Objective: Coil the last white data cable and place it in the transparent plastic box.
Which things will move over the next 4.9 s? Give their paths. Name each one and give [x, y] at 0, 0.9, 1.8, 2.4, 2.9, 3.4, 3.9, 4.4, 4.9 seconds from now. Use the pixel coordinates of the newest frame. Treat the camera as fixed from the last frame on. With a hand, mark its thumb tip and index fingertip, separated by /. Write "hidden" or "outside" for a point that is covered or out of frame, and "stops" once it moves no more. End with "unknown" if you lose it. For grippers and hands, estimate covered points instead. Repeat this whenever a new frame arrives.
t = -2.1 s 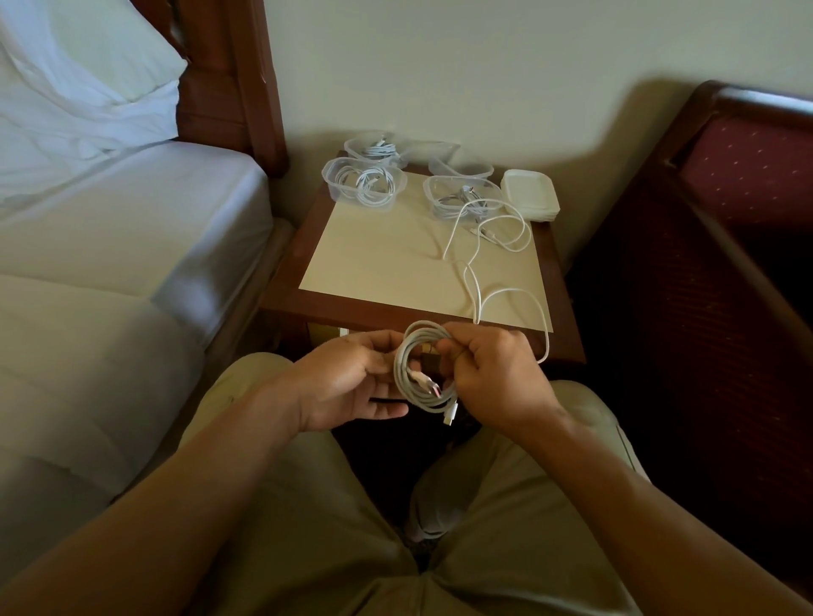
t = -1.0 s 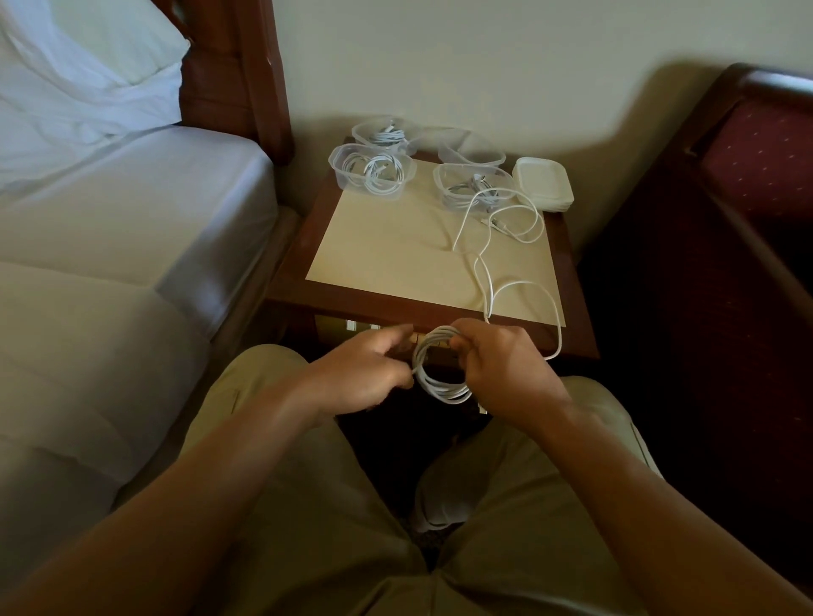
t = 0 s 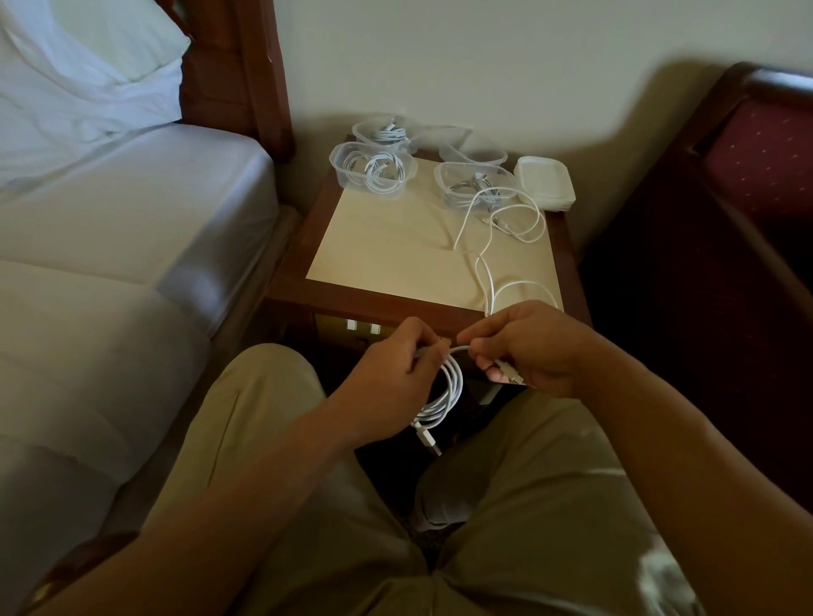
white data cable: [437, 389] [431, 377] [441, 370] [429, 366] [422, 378] [421, 358] [430, 345] [441, 265] [495, 152]
left hand: [444, 344]/[441, 355] [420, 314]/[434, 296] [432, 320]/[429, 300] [416, 314]/[427, 324] [427, 320]/[429, 331] [412, 299]/[422, 325] [409, 315]/[419, 321] [427, 230]/[434, 243] [459, 136]/[457, 153]
right hand: [480, 354]/[462, 352] [430, 367]/[452, 358] [438, 387]/[426, 355] [457, 355]/[422, 361] [471, 368]/[445, 371] [444, 329]/[427, 363] [462, 339]/[448, 342] [470, 268]/[462, 268] [523, 154]/[507, 165]

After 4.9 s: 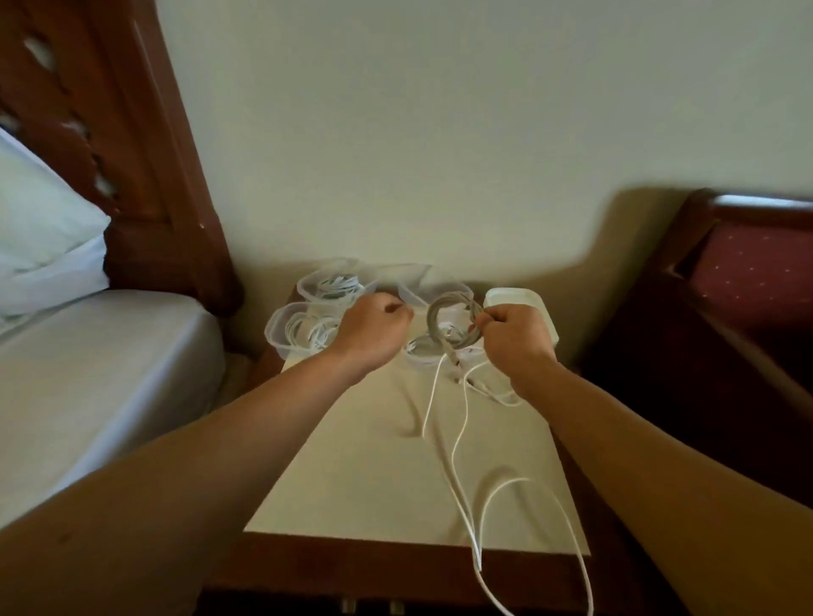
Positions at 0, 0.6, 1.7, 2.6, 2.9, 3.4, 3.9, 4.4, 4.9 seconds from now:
white data cable: [453, 321] [433, 269] [409, 298] stops
white data cable: [473, 445] [473, 445] [473, 445] [453, 481] [422, 512] [397, 566] [401, 586] [372, 509] [381, 558]
left hand: [408, 307]/[410, 324] [399, 298]/[417, 291] [398, 312]/[418, 311] outside/[424, 612] outside/[425, 592] [251, 586]/[286, 593] outside [179, 550]/[198, 519] outside
right hand: [488, 317]/[471, 330] [448, 261]/[451, 273] [462, 278]/[450, 282] [529, 522]/[524, 535] [460, 610]/outside outside outside outside outside

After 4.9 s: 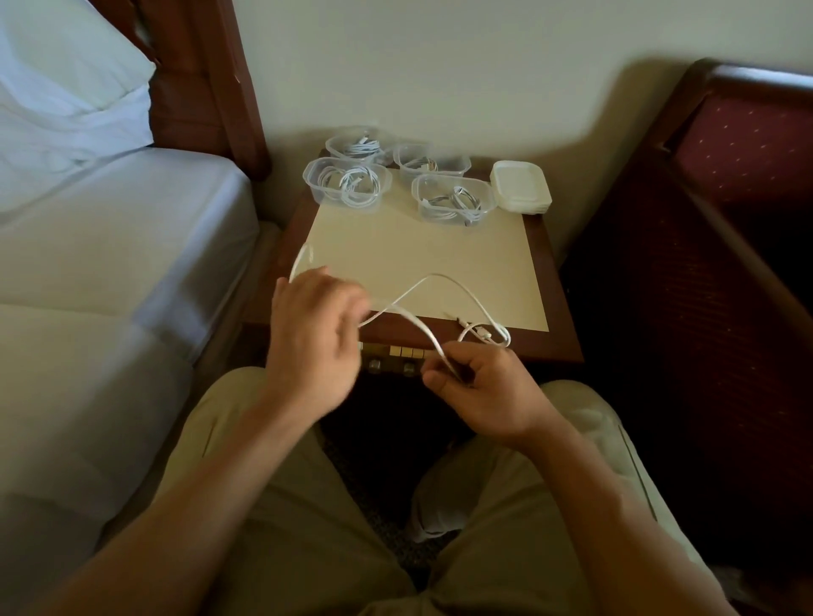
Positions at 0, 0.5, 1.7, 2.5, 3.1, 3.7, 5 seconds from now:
white data cable: [404, 309] [309, 319] [397, 331] [419, 357] [433, 392] [412, 411] [437, 410]
left hand: [348, 303]/[356, 306] [393, 355]/[418, 297] [367, 320]/[376, 315] [405, 350]/[427, 341] [437, 394]/[435, 405] [399, 342]/[409, 355] [426, 390]/[410, 387]
right hand: [431, 373]/[428, 380] [426, 336]/[417, 367] [416, 396]/[409, 404] [420, 336]/[401, 364] [456, 324]/[431, 330] [421, 335]/[410, 377] [423, 378]/[424, 424]

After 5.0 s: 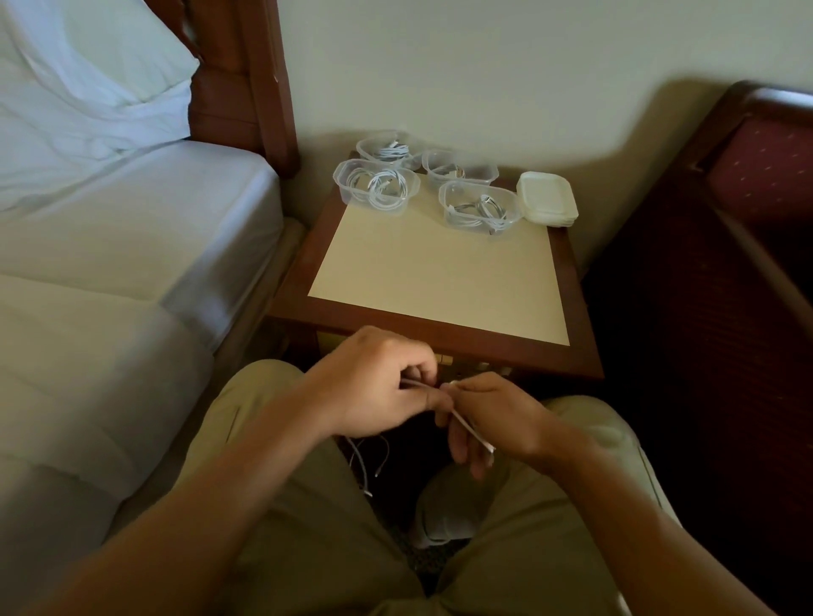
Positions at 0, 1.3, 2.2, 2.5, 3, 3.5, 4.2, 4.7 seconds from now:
white data cable: [457, 415] [450, 405] [470, 372] [460, 400] [457, 383] [482, 345] [455, 382] [483, 348]
left hand: [450, 395]/[433, 390] [440, 362]/[464, 376] [469, 412]/[478, 427] [449, 399]/[445, 409] [429, 340]/[442, 357] [472, 409]/[479, 430] [440, 340]/[450, 365] [468, 401]/[481, 409]
right hand: [446, 383]/[444, 428] [457, 343]/[432, 366] [480, 333]/[454, 337] [459, 377]/[460, 407] [483, 321]/[453, 351] [462, 347]/[455, 367] [476, 319]/[449, 340] [463, 355]/[459, 369]

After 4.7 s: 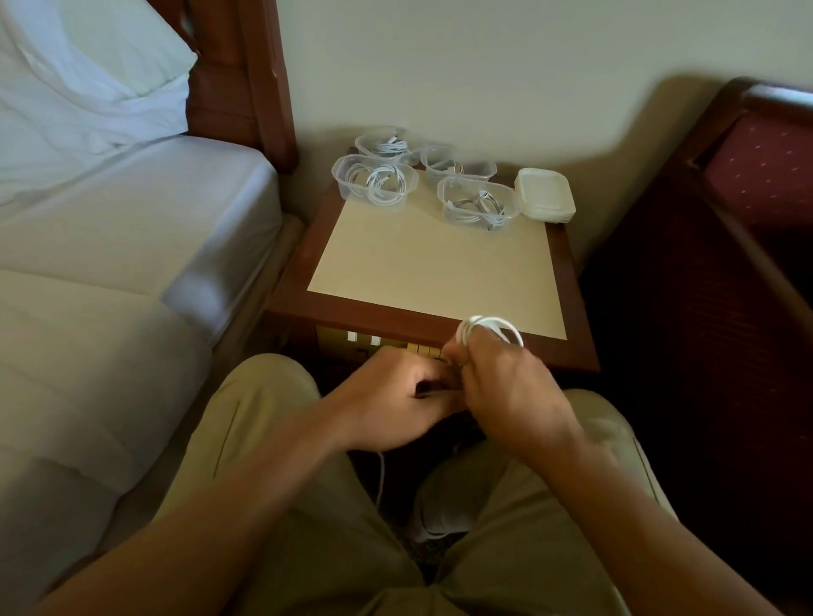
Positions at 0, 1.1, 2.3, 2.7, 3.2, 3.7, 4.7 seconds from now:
white data cable: [483, 340] [483, 365] [494, 341] [465, 374] [451, 402] [467, 393] [442, 360]
left hand: [468, 392]/[480, 401] [461, 387]/[454, 388] [461, 403]/[483, 382] [433, 372]/[454, 401] [449, 344]/[448, 344] [453, 352]/[459, 354] [426, 321]/[432, 325]
right hand: [462, 348]/[458, 361] [470, 372]/[465, 401] [507, 305]/[479, 314] [454, 375]/[450, 412] [442, 371]/[419, 413] [473, 345]/[457, 389] [455, 340]/[441, 366]

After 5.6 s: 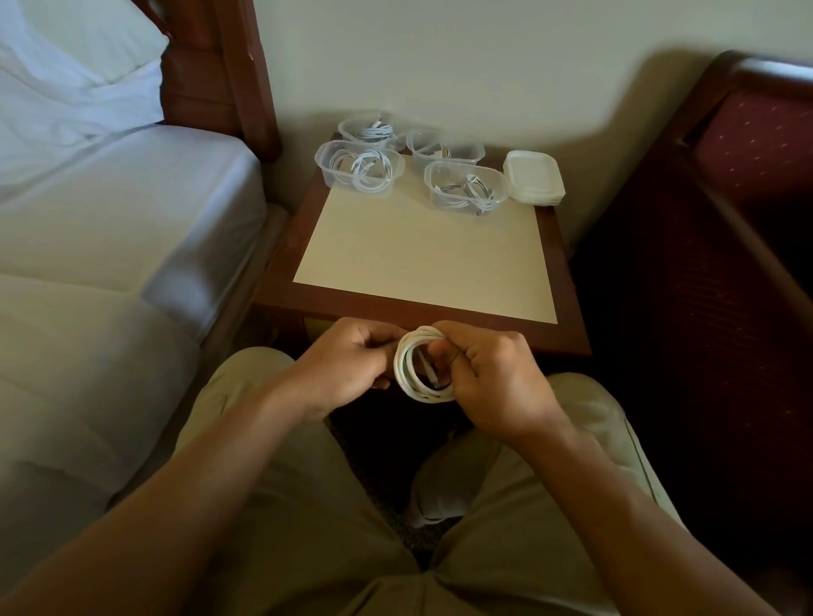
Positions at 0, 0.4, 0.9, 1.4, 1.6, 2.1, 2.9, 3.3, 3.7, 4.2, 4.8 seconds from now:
white data cable: [426, 365] [431, 355] [430, 356] [434, 368] [439, 370] [417, 362] [428, 376] [421, 369] [428, 375] [433, 381] [418, 371]
left hand: [413, 342]/[433, 346] [403, 323]/[429, 337] [417, 347]/[424, 323] [412, 345]/[415, 367] [402, 351]/[409, 373] [400, 351]/[425, 342] [426, 336]/[435, 340] [411, 331]/[417, 336] [416, 329]/[432, 344] [426, 335]/[437, 362] [412, 323]/[421, 350]
right hand: [444, 342]/[425, 353] [455, 338]/[436, 340] [457, 352]/[434, 304] [467, 367]/[437, 330] [463, 361]/[432, 332] [431, 345]/[413, 313] [457, 345]/[439, 341] [434, 342]/[427, 329] [418, 345]/[426, 336] [425, 373]/[424, 349] [420, 347]/[417, 339]

